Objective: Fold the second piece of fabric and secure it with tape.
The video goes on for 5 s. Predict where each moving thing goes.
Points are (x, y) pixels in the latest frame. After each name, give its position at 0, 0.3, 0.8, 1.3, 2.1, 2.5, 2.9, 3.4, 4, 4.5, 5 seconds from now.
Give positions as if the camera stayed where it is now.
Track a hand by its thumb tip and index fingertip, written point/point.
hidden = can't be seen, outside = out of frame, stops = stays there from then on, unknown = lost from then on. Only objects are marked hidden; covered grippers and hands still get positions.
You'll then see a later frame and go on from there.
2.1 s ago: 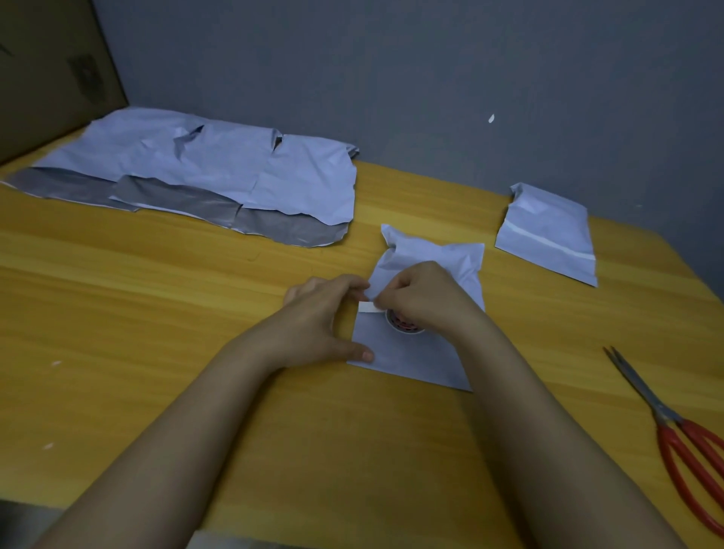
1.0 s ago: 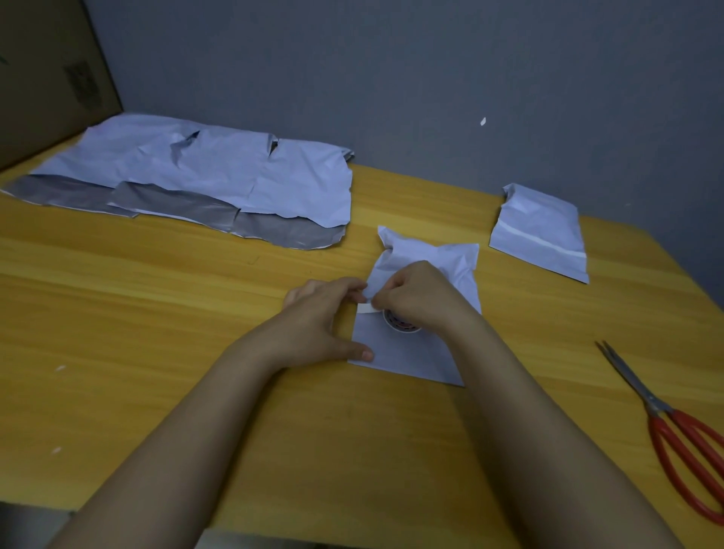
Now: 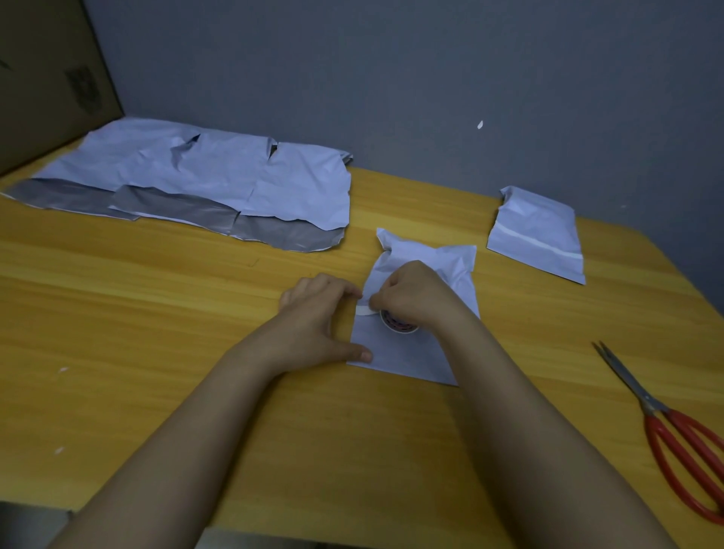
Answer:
small roll of white tape: (399, 317) (399, 316) (398, 317) (398, 315) (398, 314) (399, 314) (400, 316) (400, 308) (401, 307) (404, 306) (407, 301)
left hand: (373, 353)/(366, 290) (373, 357)/(363, 307) (374, 360)/(367, 308) (372, 345)/(368, 311) (359, 331)/(349, 335) (367, 328)/(350, 336) (366, 319)/(353, 330) (371, 321)/(356, 327) (367, 323)/(359, 323) stops
right hand: (370, 301)/(387, 303) (372, 302)/(392, 301) (368, 304)/(393, 300) (369, 305)/(391, 297) (372, 306)/(391, 303) (375, 283)/(386, 300) (391, 286)/(395, 290) (403, 280)/(400, 271) (402, 279)/(407, 277) (400, 279)/(408, 269) (414, 271)/(437, 233)

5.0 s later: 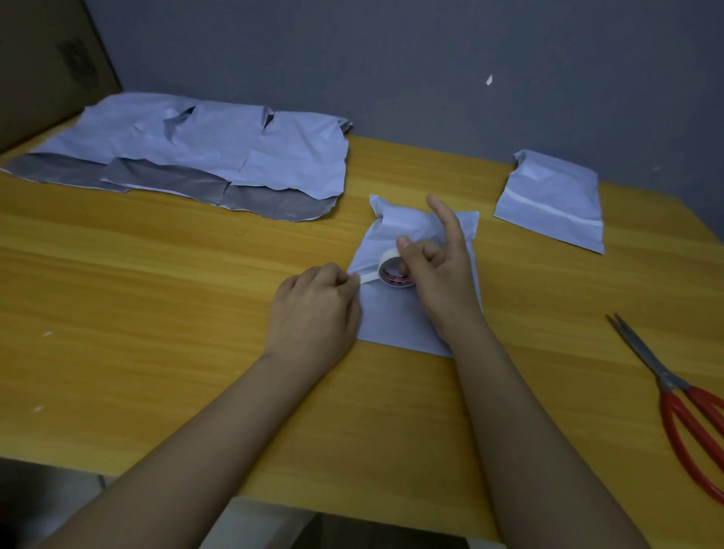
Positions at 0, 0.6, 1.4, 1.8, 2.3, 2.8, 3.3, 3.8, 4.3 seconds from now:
left hand: (351, 293)/(347, 295) (354, 292)/(350, 293) (359, 294)/(351, 296) (366, 293)/(351, 278) (374, 295)/(359, 305) (366, 307)/(359, 305) (373, 303)/(366, 284) (371, 302)/(368, 282) (373, 301)/(372, 275)
right hand: (404, 236)/(429, 195) (396, 241)/(421, 189) (394, 248)/(404, 213) (391, 248)/(401, 217) (388, 250)/(395, 232) (382, 253)/(402, 265) (390, 249)/(406, 268) (400, 250)/(415, 215) (422, 242)/(418, 212)

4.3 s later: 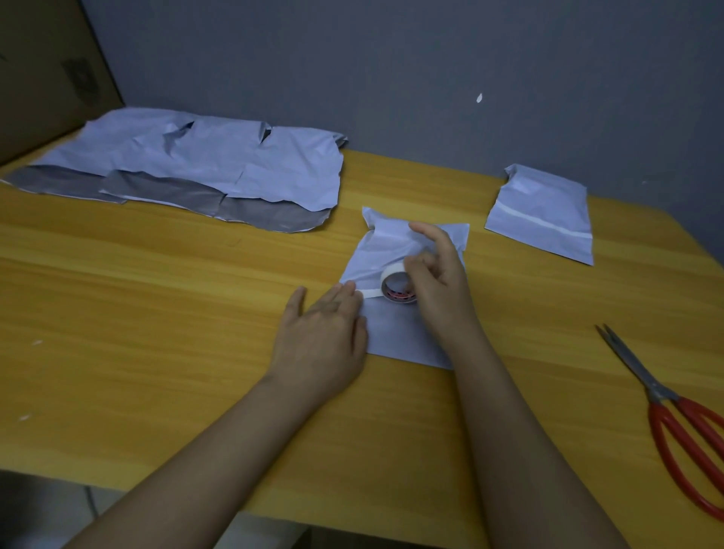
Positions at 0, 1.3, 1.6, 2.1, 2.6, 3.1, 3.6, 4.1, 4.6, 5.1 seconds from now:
left hand: (363, 311)/(363, 286) (368, 309)/(369, 276) (373, 315)/(370, 278) (374, 301)/(351, 317) (378, 310)/(361, 318) (379, 299)/(357, 317) (375, 304)/(361, 312) (369, 310)/(359, 313) (370, 307)/(357, 311) (377, 303)/(362, 310)
right hand: (412, 253)/(408, 223) (403, 258)/(401, 223) (404, 256)/(401, 226) (404, 255)/(402, 225) (402, 257)/(398, 231) (402, 261)/(407, 268) (396, 262)/(403, 271) (398, 257)/(406, 248) (403, 255)/(413, 255) (412, 251)/(415, 218)

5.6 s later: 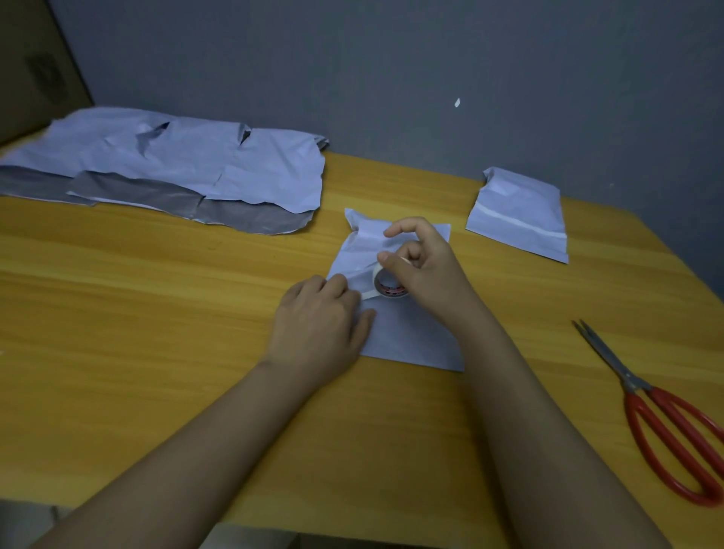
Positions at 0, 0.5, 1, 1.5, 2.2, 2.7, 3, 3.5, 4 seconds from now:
small roll of white tape: (393, 278) (399, 284) (403, 287) stops
left hand: (369, 308)/(347, 314) (351, 313)/(345, 315) (348, 313)/(345, 314) (352, 318)/(348, 309) (361, 326)/(354, 316) (362, 322)/(353, 319) (359, 323)/(363, 298) (346, 333)/(344, 322) (372, 309)/(363, 300)
right hand: (382, 250)/(387, 236) (388, 258)/(388, 245) (399, 263)/(395, 254) (394, 260)/(391, 245) (396, 260)/(396, 242) (394, 260)/(394, 240) (397, 259)/(396, 242) (396, 259)/(396, 243) (393, 264)/(400, 255)

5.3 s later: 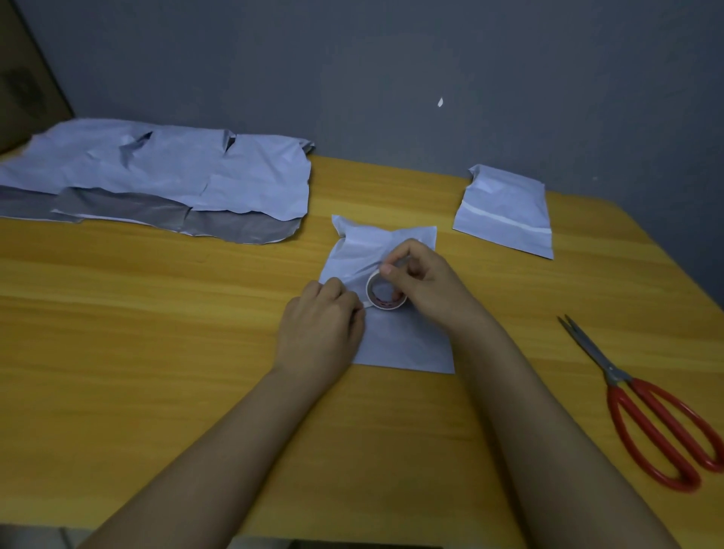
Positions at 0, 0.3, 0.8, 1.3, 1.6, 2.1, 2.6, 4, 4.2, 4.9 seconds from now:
small roll of white tape: (387, 290) (389, 289) (391, 288) (407, 290) (410, 288) (403, 280) (409, 290) (413, 297) stops
left hand: (360, 309)/(350, 318) (358, 309)/(348, 319) (359, 309)/(348, 317) (357, 312)/(348, 317) (357, 310)/(350, 317) (358, 311)/(351, 317) (358, 309)/(350, 316) (380, 320)/(353, 321) (391, 319)/(361, 322) (386, 322)/(363, 323)
right hand: (382, 262)/(389, 268) (382, 266)/(389, 275) (386, 271)/(390, 274) (398, 262)/(409, 279) (400, 263)/(407, 273) (401, 252)/(397, 249) (399, 272)/(400, 278) (401, 278)/(406, 281) stops

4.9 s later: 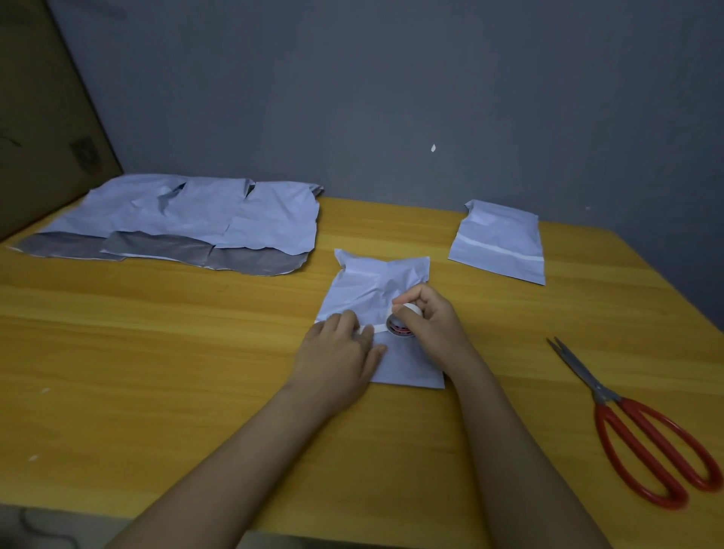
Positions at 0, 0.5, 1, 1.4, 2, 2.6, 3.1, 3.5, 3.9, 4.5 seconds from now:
left hand: (379, 343)/(361, 345) (387, 340)/(377, 323) (386, 349)/(364, 350) (391, 347)/(376, 329) (394, 333)/(374, 330) (396, 341)/(367, 333) (387, 332)/(366, 333) (381, 332)/(364, 333) stops
right hand: (392, 305)/(395, 306) (394, 306)/(396, 305) (391, 306)/(394, 305) (390, 307)/(393, 308) (400, 303)/(395, 298) (405, 310)/(386, 295) (404, 321)/(395, 296) (407, 321)/(398, 304) (410, 317)/(402, 304) (419, 315)/(406, 305)

